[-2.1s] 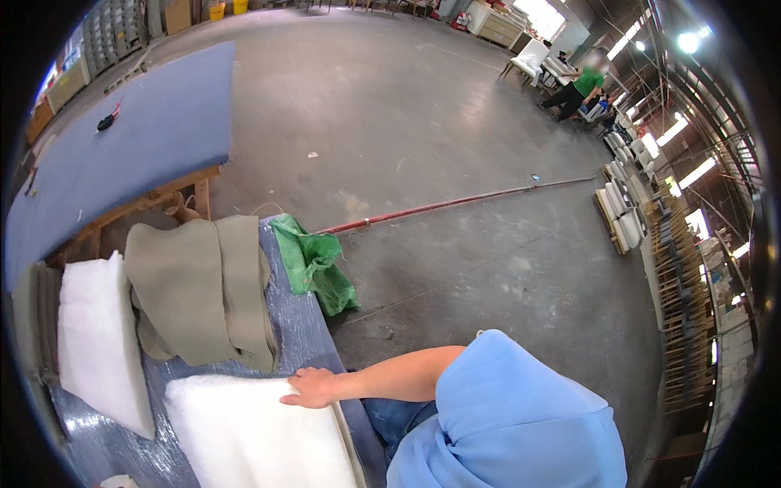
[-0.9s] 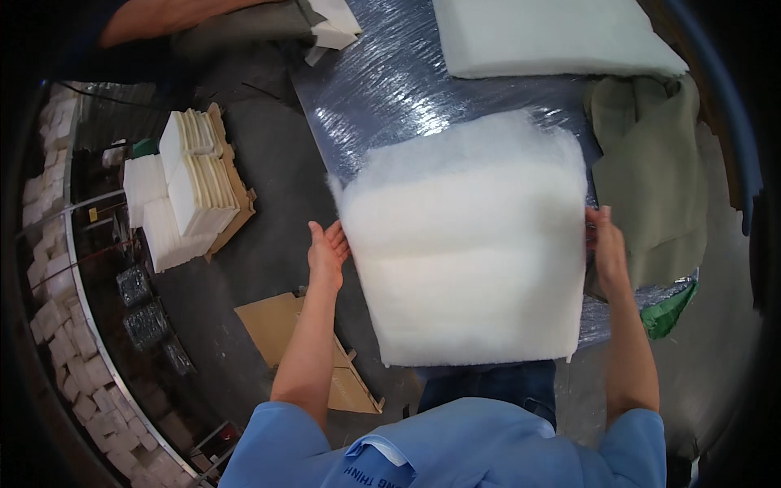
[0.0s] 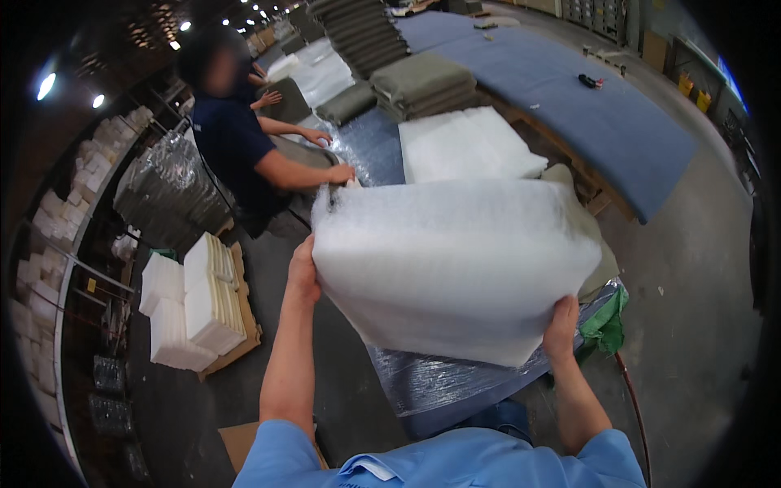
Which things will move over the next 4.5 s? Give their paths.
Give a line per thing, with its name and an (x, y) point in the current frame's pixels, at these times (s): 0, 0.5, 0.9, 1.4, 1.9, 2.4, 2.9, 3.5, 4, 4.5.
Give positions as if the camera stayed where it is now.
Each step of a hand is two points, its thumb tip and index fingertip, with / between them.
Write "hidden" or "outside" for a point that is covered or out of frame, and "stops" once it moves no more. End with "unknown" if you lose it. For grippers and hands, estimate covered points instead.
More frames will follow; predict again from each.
white foam cushion wrapped in fiber batting: (449, 268) (405, 339) (392, 372) (400, 381) (410, 375) (409, 374) (415, 367) (408, 374) stops
left hand: (314, 231)/(331, 226) (271, 288)/(288, 268) (364, 382)/(366, 359) (367, 366)/(337, 352) (387, 363)/(343, 346) (363, 362)/(323, 347) (362, 330)/(325, 314) (350, 340)/(312, 320) (383, 373)/(331, 366) (396, 361)/(343, 347)
right hand: (566, 292)/(554, 276) (491, 392)/(499, 364) (455, 326)/(432, 310) (397, 359)/(375, 340) (343, 326)/(355, 336) (332, 321)/(344, 322) (345, 311)/(359, 316) (329, 312)/(343, 316) (352, 308)/(359, 337) (383, 345)/(392, 350)

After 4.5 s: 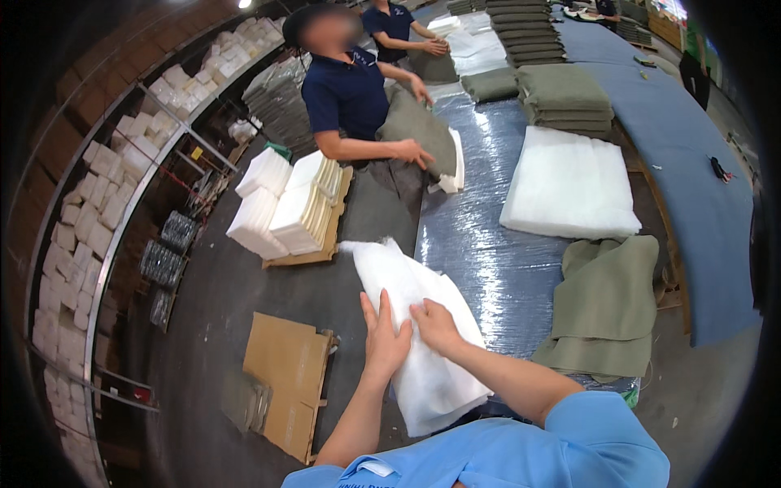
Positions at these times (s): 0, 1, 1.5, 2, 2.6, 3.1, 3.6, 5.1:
white foam cushion wrapped in fiber batting: (419, 339) (427, 328) (430, 325) (431, 325) (425, 326) (413, 324) (427, 320) (420, 331)
left hand: (410, 321)/(379, 289) (436, 367)/(418, 331) (442, 367)/(413, 332) (431, 360)/(416, 331) (438, 360)/(431, 327) (394, 284)/(369, 266) (409, 277)/(390, 245) unknown
right hand: (411, 305)/(417, 313) (438, 332)/(441, 344) (437, 351)/(437, 360) (439, 358)/(441, 365) (421, 280)/(423, 291) (415, 291)/(423, 302) (399, 247)/(406, 255) (394, 263)/(401, 279)

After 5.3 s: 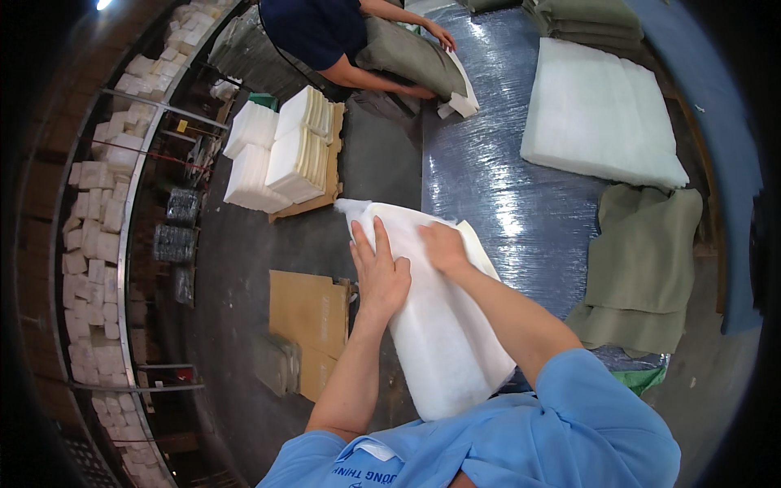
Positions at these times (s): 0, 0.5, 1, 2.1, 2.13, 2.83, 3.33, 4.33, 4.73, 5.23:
white foam cushion wrapped in fiber batting: (433, 311) (433, 313) (435, 310) (442, 315) (442, 316) (434, 324) (433, 333) stops
left hand: (396, 260)/(372, 222) (391, 262)/(367, 224) (391, 257)/(363, 221) (431, 327)/(403, 283) (436, 327)/(406, 282) (412, 339)/(391, 299) (418, 333)/(396, 294) (411, 333)/(387, 295) (428, 363)/(398, 327) (439, 376)/(418, 342)
right hand: (419, 233)/(429, 243) (417, 243)/(421, 246) (404, 257)/(413, 269) (450, 261)/(441, 276) (448, 258)/(439, 269) (483, 296)/(487, 297) (423, 323)/(436, 333) (451, 299)/(457, 311) (441, 335)/(454, 339) (456, 354)/(458, 350)

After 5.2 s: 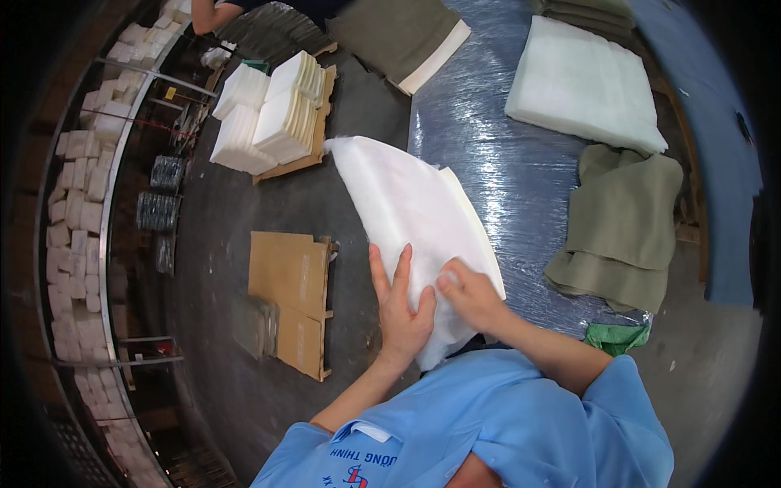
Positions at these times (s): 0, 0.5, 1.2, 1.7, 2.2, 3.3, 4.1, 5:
white foam cushion wrapped in fiber batting: (421, 246) (424, 243) (434, 229) (431, 224) (436, 220) (406, 177) (436, 210) (416, 189)
left hand: (427, 291)/(409, 248) (429, 291)/(409, 248) (450, 277)/(418, 232) (373, 137)/(356, 126) (385, 137)/(364, 116) (359, 182)/(371, 147) (405, 192)/(422, 153) (428, 182)/(436, 152)
right hand: (445, 275)/(446, 274) (443, 288)/(449, 289) (460, 196)/(460, 200) (377, 132)/(392, 151) (385, 117)/(394, 129) (415, 144)/(409, 145) (462, 194)/(450, 200) (463, 229)/(478, 185)

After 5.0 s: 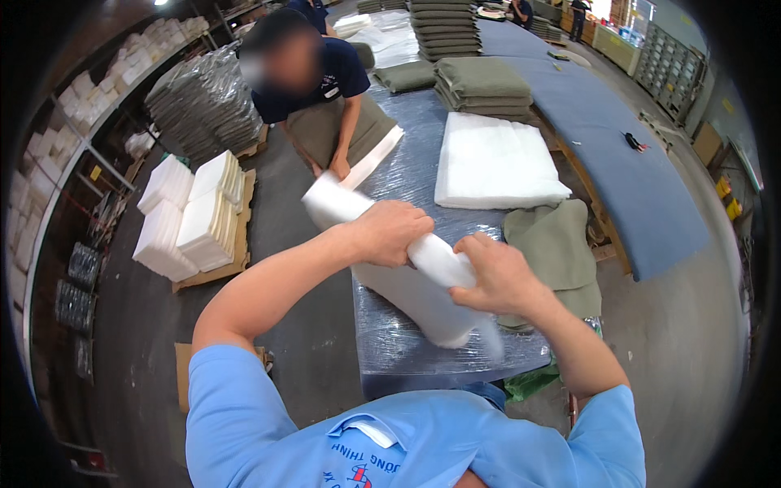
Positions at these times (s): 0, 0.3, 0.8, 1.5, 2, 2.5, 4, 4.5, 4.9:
white foam cushion wrapped in fiber batting: (409, 266) (409, 289) (421, 287) (415, 301) (408, 295) (402, 295) (415, 316) (432, 262) (442, 260)
left hand: (413, 261)/(419, 234) (444, 295)/(431, 265) (455, 269)/(450, 254) (454, 273)/(448, 266) (373, 296)/(372, 282) (353, 295)/(353, 284) (410, 324)/(377, 315) (434, 241)/(398, 228) (442, 250)/(413, 219)
right hand: (459, 286)/(462, 251) (491, 282)/(478, 246) (497, 265)/(503, 253) (466, 283)/(474, 268) (450, 279)/(457, 253) (423, 266)/(432, 263) (397, 289)/(397, 291) (437, 239)/(436, 241) (432, 212)/(429, 224)

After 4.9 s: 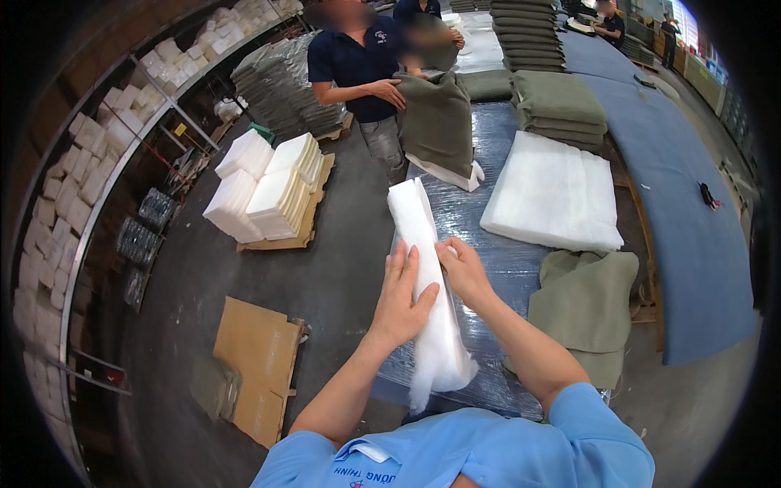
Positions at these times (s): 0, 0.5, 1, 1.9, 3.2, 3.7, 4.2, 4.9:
white foam cushion wrapped in fiber batting: (433, 293) (426, 294) (418, 296) (414, 295) (414, 300) (412, 301) (418, 296) (404, 301)
left hand: (431, 285)/(412, 248) (401, 221)/(391, 196) (408, 228)/(385, 193) (397, 243)/(384, 205) (399, 272)/(378, 233) (391, 269)/(376, 234) (416, 297)/(397, 253) (399, 317)/(371, 277)
right hand: (437, 243)/(434, 254) (425, 206)/(418, 219) (405, 197)/(397, 211) (388, 222)/(398, 242) (387, 246)/(400, 259) (418, 218)/(411, 214) (415, 251)/(416, 273) (415, 309)/(422, 323)

